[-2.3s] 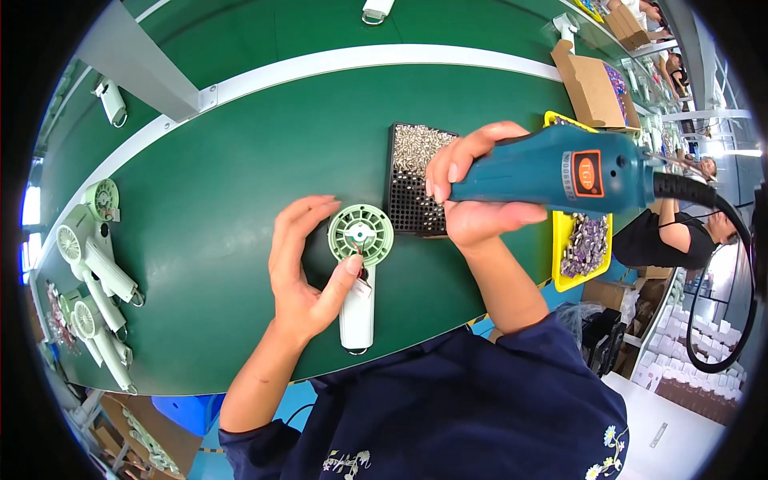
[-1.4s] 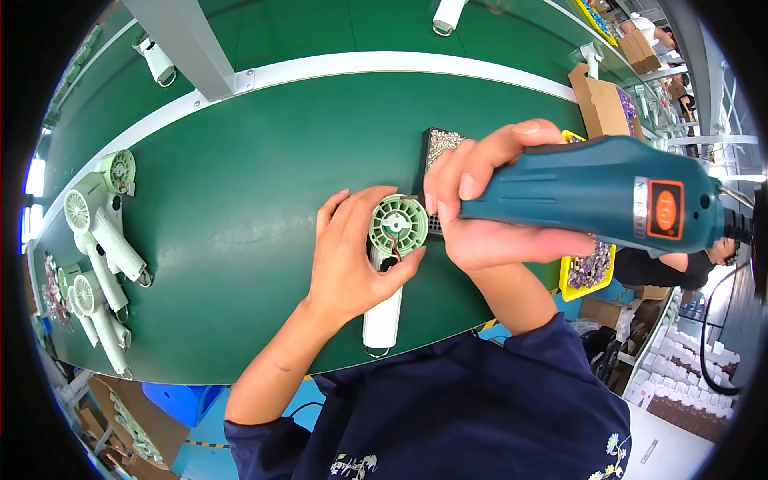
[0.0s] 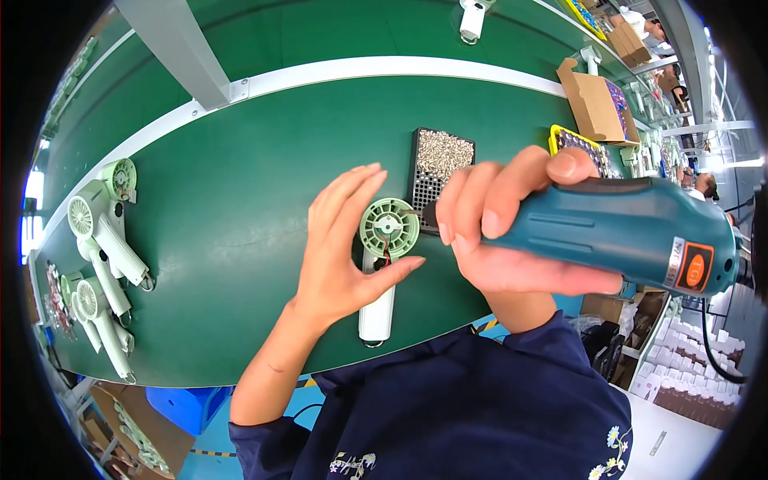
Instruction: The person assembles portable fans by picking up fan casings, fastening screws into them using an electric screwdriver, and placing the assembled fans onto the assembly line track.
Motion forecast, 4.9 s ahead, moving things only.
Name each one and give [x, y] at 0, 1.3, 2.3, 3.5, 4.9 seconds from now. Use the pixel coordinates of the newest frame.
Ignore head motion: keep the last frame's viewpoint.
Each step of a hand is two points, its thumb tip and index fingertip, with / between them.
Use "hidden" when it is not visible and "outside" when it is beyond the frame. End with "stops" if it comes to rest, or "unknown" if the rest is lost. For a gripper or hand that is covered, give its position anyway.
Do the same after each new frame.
teal electric screwdriver: [606, 230] [517, 148] [565, 179] [567, 176] [599, 306]
right hand: [619, 309]/[567, 165] [515, 237]/[412, 131] [585, 231]/[518, 139] [589, 230]/[528, 133] [618, 331]/[557, 237]

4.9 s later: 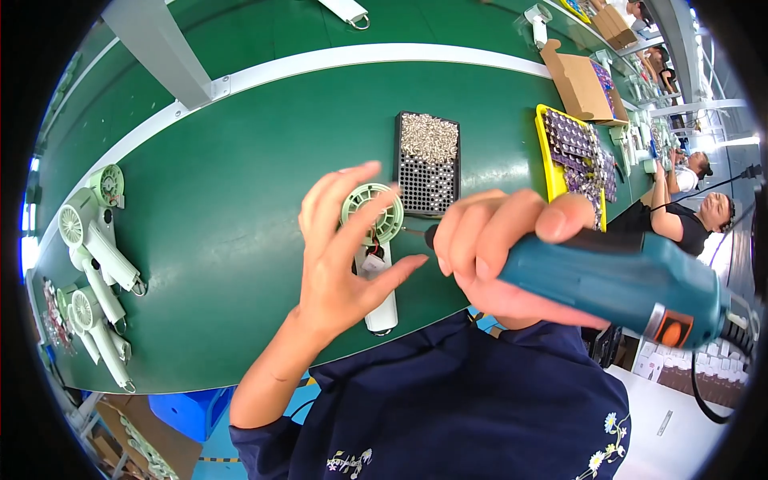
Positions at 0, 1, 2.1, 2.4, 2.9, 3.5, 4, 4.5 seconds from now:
teal electric screwdriver: [600, 278] [534, 210] [551, 136] [597, 172] [602, 210] [528, 206] [483, 249] [363, 210]
pale green handheld fan: [376, 254] [378, 251] [378, 252] [379, 249] [379, 253] [377, 258] [390, 289] [365, 308]
left hand: [408, 255]/[400, 208] [388, 234]/[370, 173] [385, 236]/[352, 181] [396, 241]/[384, 216] [384, 266]/[383, 257] [383, 247]/[359, 185] [387, 241]/[368, 181] [390, 248]/[376, 219]
right hand: [621, 305]/[551, 205] [542, 293]/[435, 173] [581, 189]/[504, 102] [646, 221]/[587, 114] [631, 272]/[508, 179] [560, 299]/[449, 163] [421, 278]/[370, 187] [378, 297]/[322, 184]

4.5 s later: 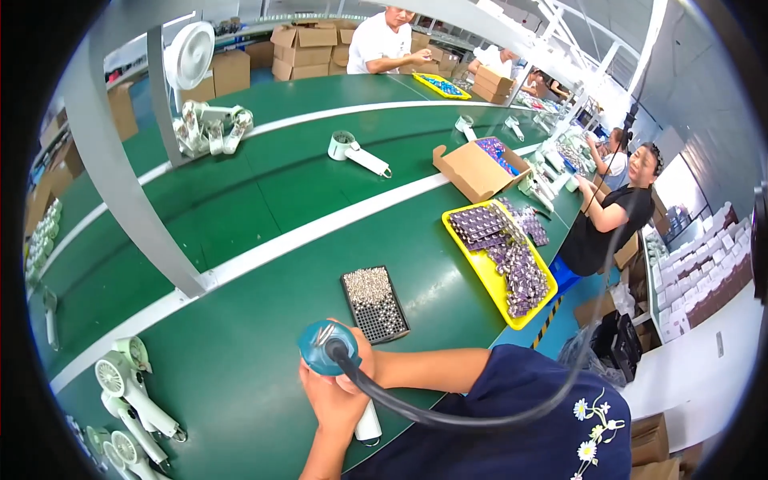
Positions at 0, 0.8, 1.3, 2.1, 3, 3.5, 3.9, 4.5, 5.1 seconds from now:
teal electric screwdriver: [326, 347] [354, 318] [380, 313] [416, 250] [407, 250] [433, 264] [414, 297] [433, 294] [454, 279]
pale green handheld fan: [366, 418] [342, 373] [276, 304] [297, 324] [300, 323] [298, 322] [301, 324] [330, 299] [298, 313]
left hand: [366, 370]/[348, 354] [360, 394]/[306, 362] [272, 317]/[279, 302] [316, 345]/[322, 340] [324, 346]/[327, 338] [323, 342]/[327, 332] [327, 342]/[332, 332] [351, 322]/[347, 315] [321, 329]/[318, 320]
right hand: [349, 389]/[300, 340] [379, 312]/[339, 309] [411, 316]/[360, 323] [434, 272]/[376, 246] [426, 277]/[363, 251] [487, 287]/[399, 241] [463, 335]/[370, 290] [456, 328]/[397, 287] [477, 297]/[418, 257]

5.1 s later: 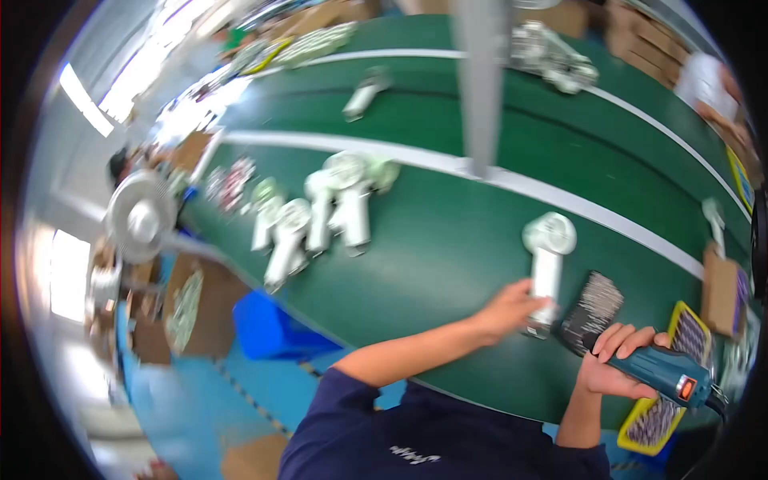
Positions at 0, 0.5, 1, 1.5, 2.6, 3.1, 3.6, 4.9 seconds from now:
teal electric screwdriver: [654, 370] [662, 345] [661, 334] [665, 343] [663, 344] [659, 347] [669, 352] [636, 292]
pale green handheld fan: [546, 266] [558, 116] [649, 219] stops
pale green handheld fan: [353, 202] [353, 202] [353, 202] [378, 171] [522, 333] [525, 346] [534, 347] [537, 344]
left hand: [546, 293]/[549, 284] [550, 132]/[540, 125] [391, 192]/[334, 171] [378, 183]/[360, 152] [527, 326]/[542, 277] [527, 340]/[548, 292] [536, 343]/[554, 296] [546, 340]/[553, 295]
right hand: [648, 399]/[656, 327] [667, 364]/[662, 314] [668, 352]/[655, 306] [673, 358]/[660, 314] [655, 382]/[657, 310] [641, 388]/[637, 316] [660, 412]/[676, 309] [624, 337]/[602, 259]

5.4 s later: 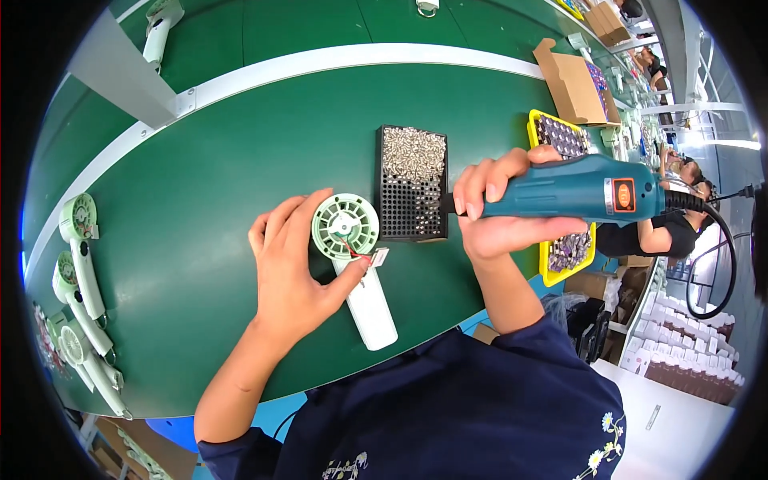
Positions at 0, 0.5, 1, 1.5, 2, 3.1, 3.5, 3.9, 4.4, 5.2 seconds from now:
teal electric screwdriver: [566, 192] [564, 198] [557, 208] [591, 249] [560, 207] [525, 238] [570, 204] [561, 206] [562, 209] [565, 254]
right hand: [589, 247]/[537, 149] [586, 256]/[537, 150] [572, 276]/[515, 157] [625, 326]/[581, 176] [610, 304]/[507, 128] [551, 323]/[440, 189] [611, 254]/[560, 154] [591, 259]/[538, 156] [586, 266]/[529, 162] [621, 336]/[552, 158]

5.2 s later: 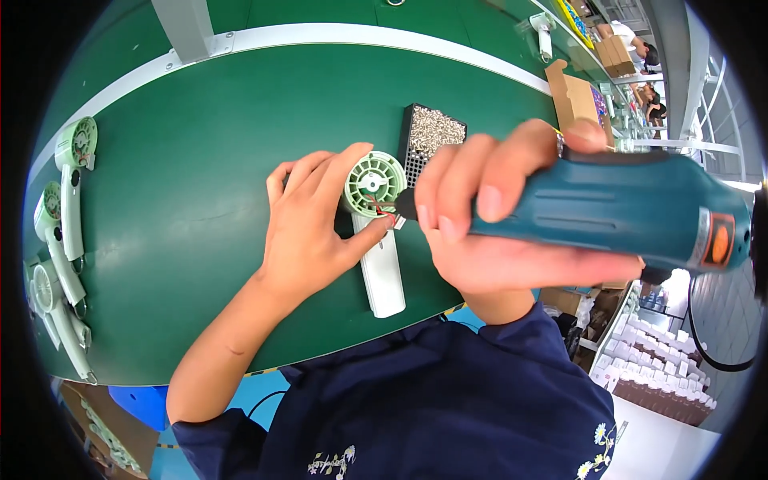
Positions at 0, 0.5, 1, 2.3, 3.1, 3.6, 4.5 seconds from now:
teal electric screwdriver: [600, 206] [567, 163] [531, 195] [577, 196] [570, 208] [572, 206] [608, 224]
pale green handheld fan: [377, 233] [378, 233] [376, 235] [359, 224] [337, 212] [315, 175] [325, 157]
left hand: [383, 219]/[368, 149] [385, 219]/[370, 151] [383, 217]/[370, 152] [377, 265]/[308, 190] [351, 229]/[352, 207] [348, 203]/[330, 174] [359, 192]/[350, 166]
right hand: [635, 290]/[606, 125] [612, 243]/[532, 85] [556, 289]/[426, 144] [598, 232]/[570, 160] [577, 262]/[537, 166] [580, 261]/[541, 165] [620, 286]/[596, 175]

